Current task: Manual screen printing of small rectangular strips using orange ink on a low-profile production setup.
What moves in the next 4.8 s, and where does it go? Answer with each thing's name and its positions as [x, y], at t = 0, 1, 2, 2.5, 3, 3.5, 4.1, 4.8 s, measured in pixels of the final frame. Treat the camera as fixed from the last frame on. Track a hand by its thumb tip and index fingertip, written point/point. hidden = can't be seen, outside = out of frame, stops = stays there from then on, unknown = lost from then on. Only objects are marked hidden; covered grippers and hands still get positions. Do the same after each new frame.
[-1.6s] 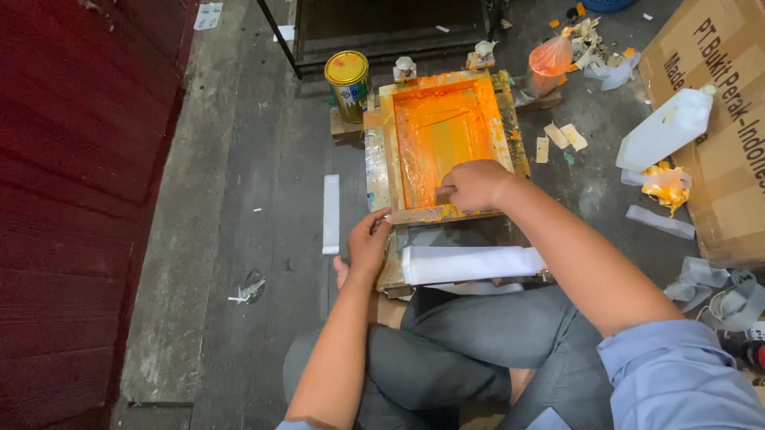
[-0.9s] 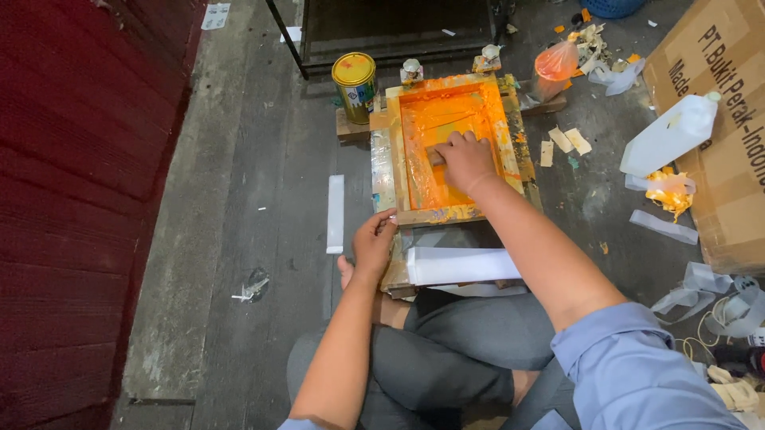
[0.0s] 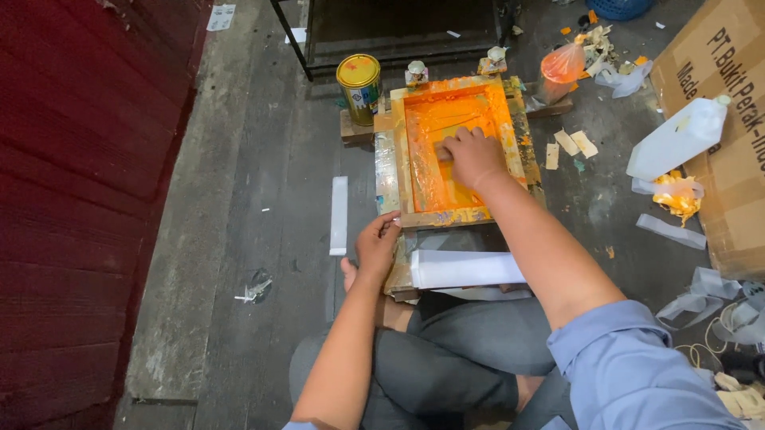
wooden squeegee: [452, 149] [451, 146] [500, 190] [522, 182] [521, 193] [521, 191] [539, 128] [547, 92]
wooden screen frame with orange ink: [458, 150] [456, 151] [458, 150] [462, 151] [463, 151] [462, 152] [466, 121] [468, 101]
translucent white strip: hidden hidden hidden hidden hidden hidden [468, 195] [469, 174]
left hand: [397, 225]/[397, 214] [396, 225]/[397, 214] [397, 225]/[397, 214] [401, 226]/[401, 214] [401, 226]/[401, 214] [398, 227]/[397, 211] [399, 228]/[399, 214] [459, 226]/[459, 215]
right hand: [462, 159]/[450, 152] [459, 155]/[446, 150] [520, 197]/[493, 181] [533, 195]/[514, 179] [522, 225]/[513, 195] [512, 222]/[513, 197] [526, 165]/[534, 132] [532, 125]/[549, 85]

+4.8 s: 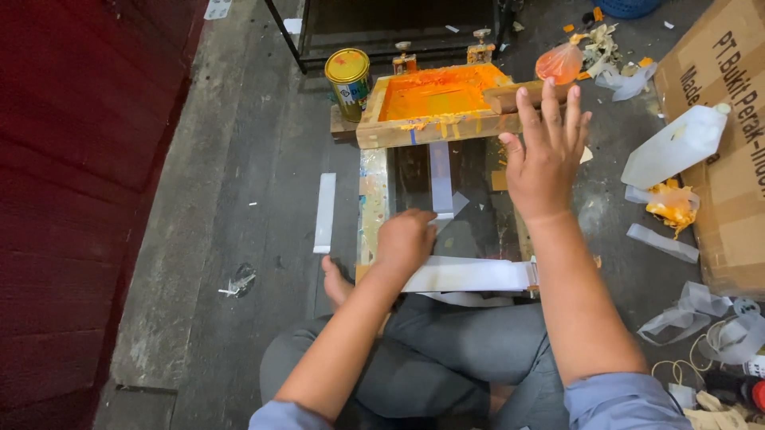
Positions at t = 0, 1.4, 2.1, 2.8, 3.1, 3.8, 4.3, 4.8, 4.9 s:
wooden squeegee: [514, 97] [527, 110] [509, 158] [489, 188] [502, 189] stops
wooden screen frame with orange ink: [438, 103] [439, 108] [439, 131] [440, 146] stops
translucent white strip: [441, 178] [454, 223] [450, 230] [435, 192] [424, 183] [441, 195] [446, 194] [435, 196] [433, 195]
left hand: [434, 230]/[435, 219] [385, 244]/[391, 239] [387, 240]/[386, 230] [387, 232]/[386, 222] [386, 228]/[383, 217] [404, 237]/[400, 224] [396, 235]/[392, 222] [381, 231]/[377, 216] [378, 228]/[374, 214]
right hand: [500, 130]/[518, 89] [496, 141]/[513, 105] [499, 193]/[500, 153] [487, 228]/[478, 175] [446, 215]/[457, 187] [430, 214]/[433, 222] [461, 192]/[463, 197] [478, 181]/[482, 185] [480, 181]/[484, 182]

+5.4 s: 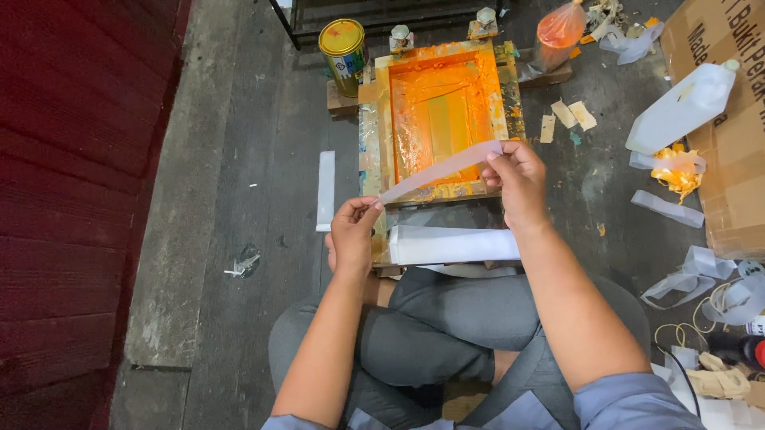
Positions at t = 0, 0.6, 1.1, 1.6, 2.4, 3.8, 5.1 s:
translucent white strip: [439, 171] [435, 176] [441, 178] [448, 173] [453, 171] [354, 146] [305, 180]
left hand: [383, 203]/[377, 197] [379, 205]/[376, 199] [384, 206]/[377, 200] [394, 209]/[385, 193] [406, 215]/[399, 204] [314, 198]/[306, 194] [312, 205]/[306, 211]
right hand: [492, 154]/[493, 149] [492, 154]/[493, 150] [490, 159]/[504, 135] [471, 168]/[480, 157] [435, 195]/[446, 184] [406, 112]/[411, 102] [321, 153]/[320, 147]

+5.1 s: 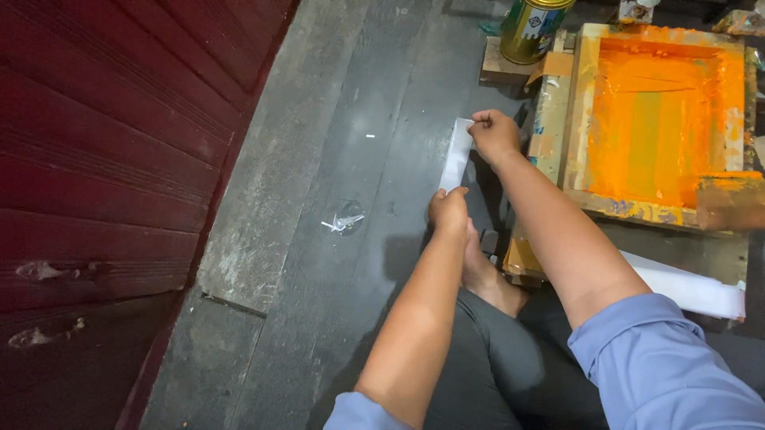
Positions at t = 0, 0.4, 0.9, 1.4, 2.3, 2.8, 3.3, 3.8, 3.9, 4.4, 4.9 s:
translucent white strip: [457, 156] [457, 156] [465, 161] [481, 172] [531, 188] stops
translucent white strip: hidden hidden hidden hidden [669, 288] [656, 282] [669, 282] [692, 258] [696, 254] [722, 235] [720, 203]
left hand: [462, 189]/[439, 190] [462, 190]/[437, 193] [466, 188]/[442, 187] [484, 200]/[458, 186] [631, 284]/[636, 255] [614, 275]/[612, 246] [612, 266]/[621, 260] [610, 256]/[612, 246] [613, 255]/[612, 241] [635, 256]/[622, 245] [636, 261]/[620, 252]
right hand: [475, 128]/[475, 120] [468, 137]/[478, 120] [475, 138]/[472, 120] [703, 236]/[697, 213] [723, 308]/[715, 285] [703, 310]/[694, 282] [715, 301]/[713, 294] [761, 276]/[754, 265] outside/[764, 251] [760, 245]/[755, 230] [675, 272]/[688, 240]

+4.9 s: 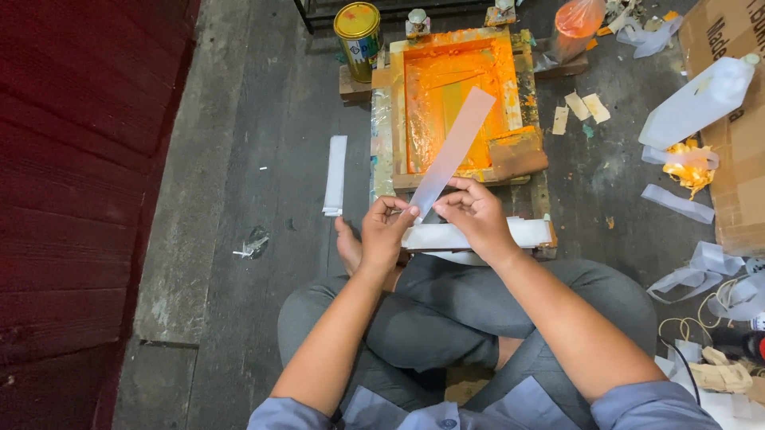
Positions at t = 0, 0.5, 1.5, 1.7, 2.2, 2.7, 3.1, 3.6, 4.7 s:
translucent white strip: [454, 152] [467, 159] [471, 176] [468, 176] [465, 173] [462, 171] [461, 171] [464, 172] [433, 178]
left hand: [417, 209]/[409, 206] [429, 215]/[418, 212] [419, 213]/[412, 203] [415, 209]/[408, 200] [406, 204]/[399, 199] [402, 201]/[401, 196] [408, 205]/[401, 197] [406, 203]/[400, 191] [396, 206]/[389, 196]
right hand: [435, 210]/[443, 184] [445, 199]/[457, 189] [516, 160]/[525, 155] [517, 158]/[524, 153] [524, 155]/[527, 150] [527, 155]/[528, 150] [519, 158]/[525, 151] [518, 157]/[531, 140] [493, 191]/[496, 147]

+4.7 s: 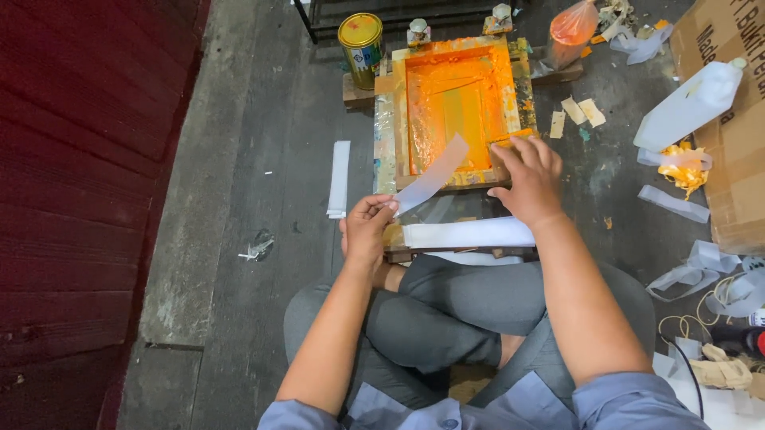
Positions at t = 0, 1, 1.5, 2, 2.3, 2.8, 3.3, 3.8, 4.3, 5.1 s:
wooden squeegee: [514, 148] [524, 131] [529, 72] [519, 36] [517, 32] [510, 27] [510, 30] [507, 31] [504, 34] [516, 94]
wooden screen frame with orange ink: [457, 113] [457, 104] [452, 75] [447, 54] [447, 52] [444, 48] [445, 51] [442, 52] [439, 55] [448, 88]
translucent white strip: [433, 178] [423, 181] [432, 193] [435, 174] [448, 152] [457, 151] [446, 141] [449, 139] [449, 139] [452, 162]
left hand: [397, 206]/[390, 197] [384, 209]/[377, 202] [390, 218]/[386, 205] [415, 206]/[414, 195] [432, 192]/[430, 177] [455, 209]/[443, 196] [458, 210]/[441, 186] [461, 208]/[446, 184] [465, 209]/[452, 184] [382, 204]/[381, 193]
right hand: [492, 191]/[494, 149] [495, 169]/[502, 146] [512, 112]/[516, 70] [514, 70]/[510, 27] [514, 68]/[511, 22] [516, 62]/[513, 14] [513, 63]/[511, 18] [514, 66]/[509, 19] [508, 68]/[507, 22] [502, 139]/[506, 103]

